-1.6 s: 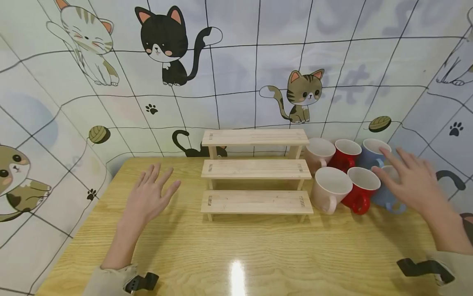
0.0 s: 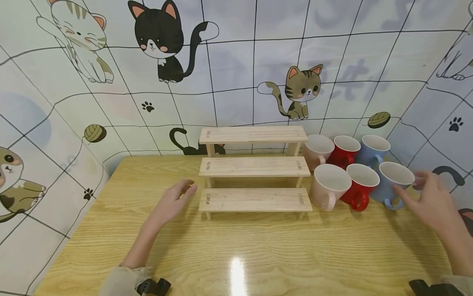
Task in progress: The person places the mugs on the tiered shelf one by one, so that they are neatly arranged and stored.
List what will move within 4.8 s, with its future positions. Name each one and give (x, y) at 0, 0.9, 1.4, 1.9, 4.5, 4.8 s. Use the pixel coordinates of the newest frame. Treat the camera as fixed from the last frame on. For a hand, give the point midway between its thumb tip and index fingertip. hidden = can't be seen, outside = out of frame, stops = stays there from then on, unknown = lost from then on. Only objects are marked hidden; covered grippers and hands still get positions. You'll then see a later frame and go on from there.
light blue mug: (391, 183) (391, 183) (391, 182) (393, 183) (337, 147) (315, 143)
left hand: (198, 183) (209, 188) (212, 190) stops
right hand: (410, 180) (407, 195) (399, 197) (403, 197) (365, 158) (346, 152)

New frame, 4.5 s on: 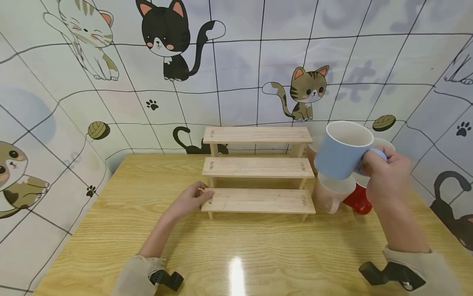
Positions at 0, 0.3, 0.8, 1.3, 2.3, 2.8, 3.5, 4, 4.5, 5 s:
light blue mug: (343, 150) (321, 144) (288, 130) (258, 126) (230, 121) (226, 118) stops
right hand: (372, 161) (353, 155) (314, 135) (283, 129) (254, 122) (249, 119) (247, 119) (254, 113) (279, 112) (305, 119)

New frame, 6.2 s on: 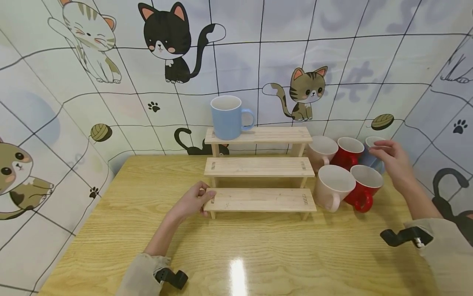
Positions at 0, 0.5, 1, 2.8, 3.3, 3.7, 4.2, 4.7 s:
light blue mug: (372, 155) (372, 155) (375, 154) hidden hidden (376, 115) (334, 123) (308, 130)
right hand: (375, 145) (389, 155) (386, 162) unknown

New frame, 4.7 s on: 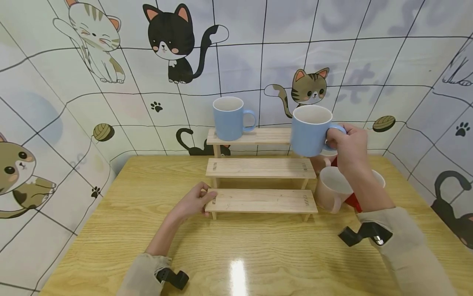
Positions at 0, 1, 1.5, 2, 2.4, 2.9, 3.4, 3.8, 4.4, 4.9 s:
light blue mug: (310, 131) (291, 123) (287, 119) stops
right hand: (335, 135) (316, 127) (312, 121) (309, 119) (308, 120) (312, 114) (334, 118) (351, 128) (375, 147) (390, 171)

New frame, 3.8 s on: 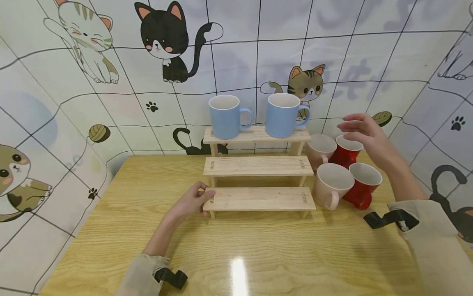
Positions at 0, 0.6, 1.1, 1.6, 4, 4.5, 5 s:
red mug: (361, 183) (361, 183) (361, 183) (361, 183) hidden hidden (348, 154)
right hand: (347, 125) (372, 144) (387, 167) (390, 179) unknown

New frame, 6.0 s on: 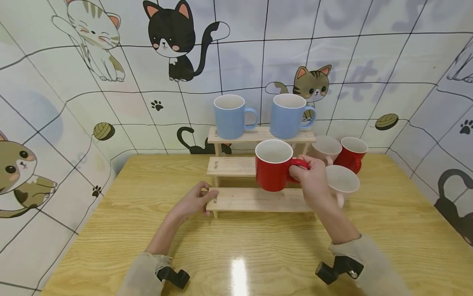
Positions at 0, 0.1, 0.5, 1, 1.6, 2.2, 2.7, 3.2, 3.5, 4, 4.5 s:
red mug: (273, 165) (269, 165) (254, 160) (238, 156) (230, 154) stops
right hand: (296, 169) (291, 169) (277, 164) (261, 158) (252, 154) (253, 153) (268, 150) (293, 156) (314, 158) (347, 159) (366, 163)

